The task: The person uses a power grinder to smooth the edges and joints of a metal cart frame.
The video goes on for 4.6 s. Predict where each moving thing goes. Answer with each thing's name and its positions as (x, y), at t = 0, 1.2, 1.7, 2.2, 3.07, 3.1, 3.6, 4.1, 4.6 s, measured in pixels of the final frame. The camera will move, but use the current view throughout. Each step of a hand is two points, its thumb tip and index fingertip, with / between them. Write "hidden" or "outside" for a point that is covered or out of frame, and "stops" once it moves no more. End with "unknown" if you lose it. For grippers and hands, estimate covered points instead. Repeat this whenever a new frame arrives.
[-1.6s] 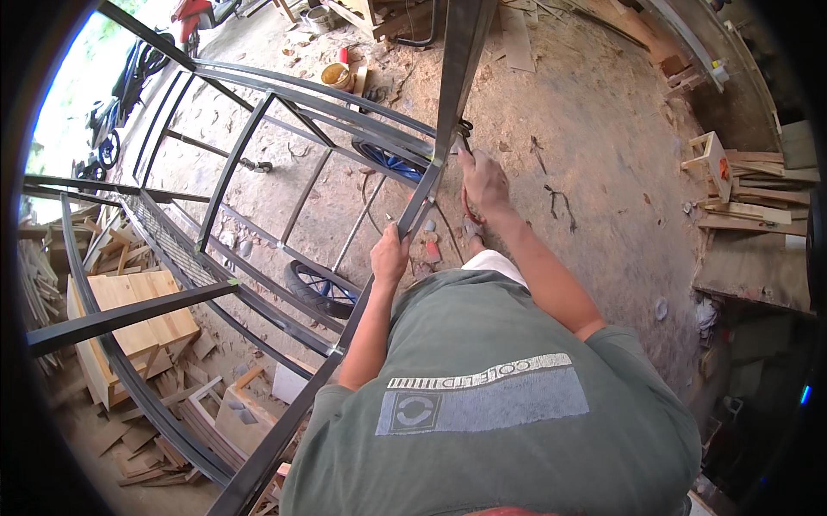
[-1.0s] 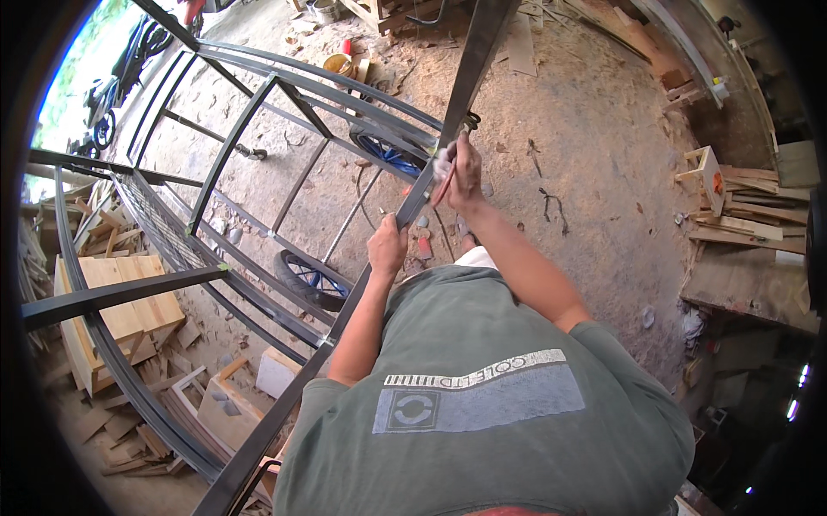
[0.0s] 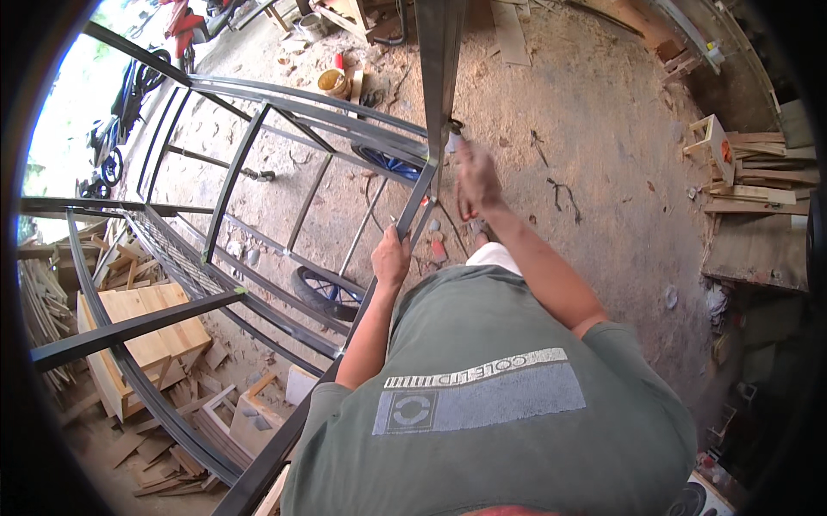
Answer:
wheeled metal cart frame: (282, 239) (200, 157) (146, 166) (146, 166) (173, 208) (166, 214) (169, 211) (154, 228) (156, 242)
red-handled metal snips: (461, 183) (522, 205) (569, 173) (570, 163) (566, 119) (562, 118) (546, 94) (504, 53) (493, 35)
left hand: (408, 236)/(397, 235) (440, 63)/(411, 64) (434, 51)/(415, 63) (428, 56)/(410, 66) (419, 58)/(402, 73) (416, 61)/(401, 76) (423, 78)/(397, 83) (433, 87)/(384, 102) (550, 22)/(529, 52)
right hand: (465, 143)/(459, 161) (512, 192)/(515, 199) (561, 160)/(559, 161) (561, 157)/(557, 161) (561, 110)/(558, 108) (561, 109)/(558, 107) (543, 87)/(542, 89) (497, 42)/(496, 46) (475, 28)/(482, 37)

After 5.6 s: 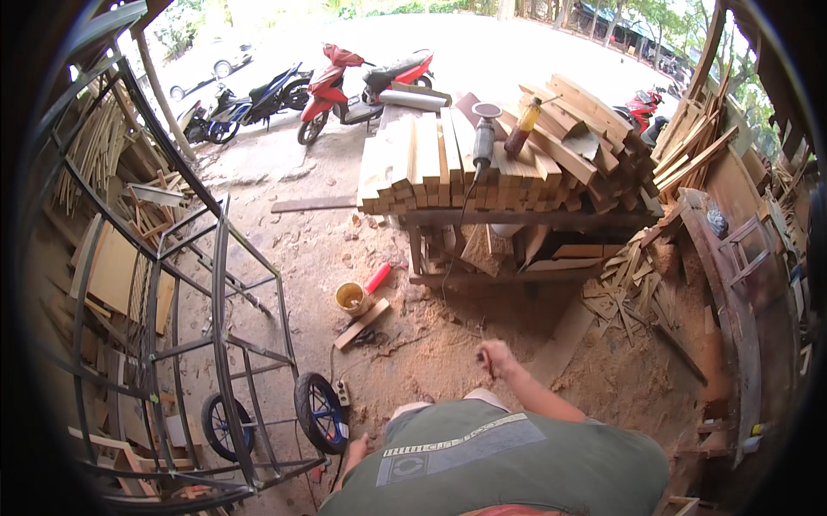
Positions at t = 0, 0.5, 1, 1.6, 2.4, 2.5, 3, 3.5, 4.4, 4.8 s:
wheeled metal cart frame: (168, 303) (168, 303) (168, 303) (168, 303) (168, 303) (168, 303) (168, 303) (168, 303) (168, 303) (77, 412)
corded angle grinder: (483, 139) (483, 139) (478, 140) (417, 214) (312, 225) (277, 275) (259, 413) (218, 408) (64, 364) hidden
red-handled metal snips: (487, 361) (499, 140) hidden hidden hidden hidden hidden hidden hidden hidden
left hand: (362, 428)/(370, 435) (355, 381)/(356, 389) (401, 408)/(412, 414) (403, 405)/(412, 410) (359, 406)/(349, 402) (340, 421)/(319, 411) (315, 433)/(288, 430) (265, 427)/(253, 415) unknown
right hand: (480, 347)/(480, 352) (486, 133)/(499, 126) (468, 154)/(485, 135) (376, 228)/(376, 228) (328, 226)/(303, 232) (288, 274)/(261, 280) (262, 388)/(259, 414) (207, 380)/(204, 411) (69, 384)/(57, 358) unknown

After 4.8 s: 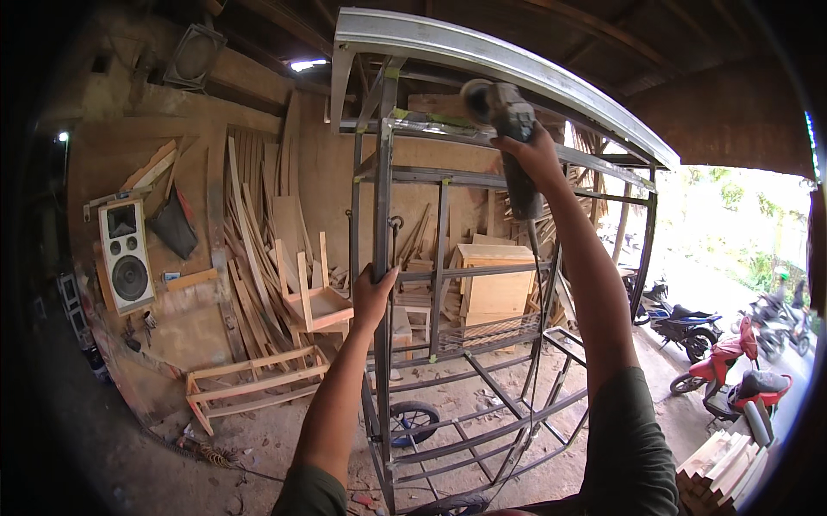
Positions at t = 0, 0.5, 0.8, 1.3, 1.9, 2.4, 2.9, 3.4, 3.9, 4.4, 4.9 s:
wheeled metal cart frame: (485, 303) (482, 304) (481, 304) (482, 305) (478, 306) (471, 310) (470, 311) (469, 311) (475, 310) stops
corded angle grinder: (514, 142) (484, 136) (506, 142) (500, 140) (480, 133) (460, 127) (462, 125) (451, 124) (523, 140) (513, 138) (498, 136)
right hand: (499, 141)/(511, 126) (462, 137)/(480, 120) (486, 141)/(502, 125) (481, 143)/(499, 122) (463, 140)/(482, 116) (446, 138)/(467, 109) (445, 136)/(466, 107) (438, 137)/(456, 102) (506, 151)/(520, 122) (497, 147)/(513, 117) (485, 147)/(500, 115)

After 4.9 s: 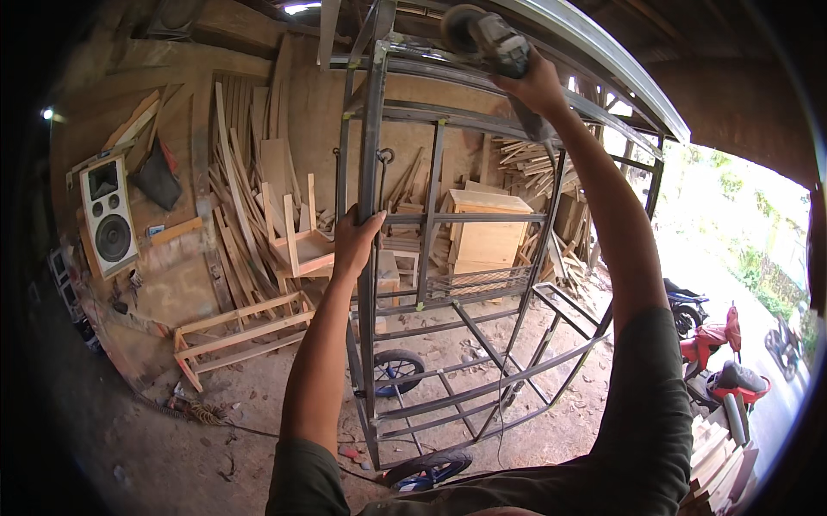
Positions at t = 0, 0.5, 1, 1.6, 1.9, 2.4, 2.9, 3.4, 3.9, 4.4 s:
corded angle grinder: (509, 67) (539, 69) (554, 68) (506, 47) (567, 79) (514, 66) (545, 73) (491, 52) (539, 75) (497, 57)
right hand: (494, 77)/(511, 47) (499, 57)/(494, 38) (519, 52)/(527, 60) (447, 45)/(464, 40) (534, 59)/(544, 57) (493, 60)/(505, 44) (526, 66)/(533, 50) (469, 52)/(482, 29) (523, 77)/(536, 51) (475, 59)/(490, 30)

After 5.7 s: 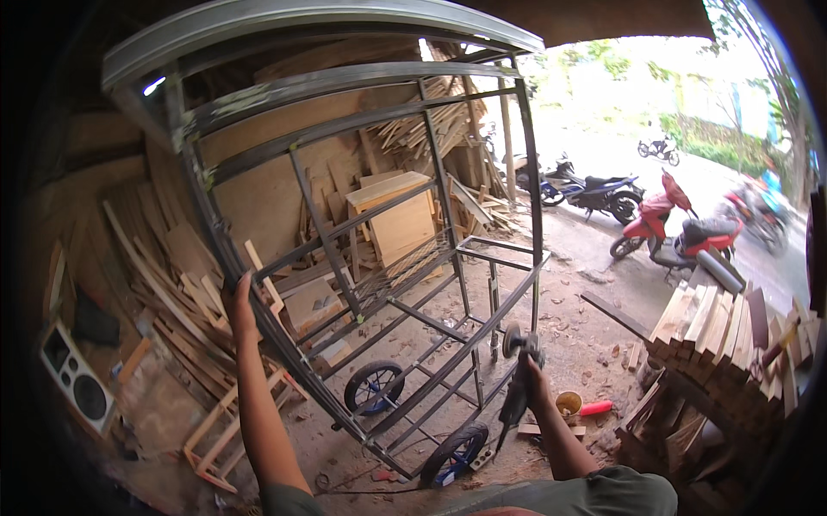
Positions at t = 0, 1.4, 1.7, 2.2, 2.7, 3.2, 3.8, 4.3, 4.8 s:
wheeled metal cart frame: (381, 264) (456, 215) (456, 215) (464, 195) (462, 189) stops
corded angle grinder: (519, 377) (621, 226) (604, 184) (561, 121) (525, 107) (527, 104) (539, 80) (517, 73) (540, 70)
left hand: (243, 275)/(245, 272) (302, 219)/(280, 203) (420, 119)/(422, 92) (434, 82)/(418, 61) (433, 79)/(419, 60) (431, 79)/(418, 57) stops
right hand: (530, 358)/(519, 360) (630, 212)/(622, 213) (606, 172)/(603, 175) (555, 115)/(556, 109) (520, 105)/(524, 95) (523, 102)/(525, 94) (532, 77)/(533, 68) (512, 72)/(510, 64) (527, 63)/(526, 66)

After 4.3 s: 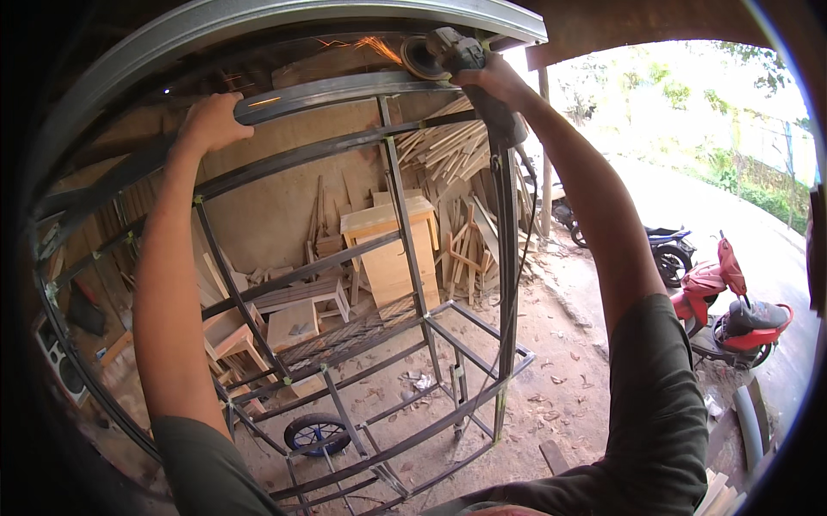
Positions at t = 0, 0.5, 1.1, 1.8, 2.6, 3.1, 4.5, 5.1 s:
wheeled metal cart frame: (349, 290) (355, 289) (356, 290) (359, 287) (364, 285) (362, 286) (368, 280) (366, 279)
corded angle grinder: (478, 80) (520, 71) (527, 59) (511, 83) (488, 88) (481, 89) (505, 93) (503, 90)
right hand: (462, 80)/(468, 64) (487, 58)/(492, 65) (498, 54)/(508, 68) (494, 80)/(497, 65) (474, 87)/(487, 61) (468, 89)/(482, 58) (491, 94)/(503, 71) (487, 94)/(499, 66)

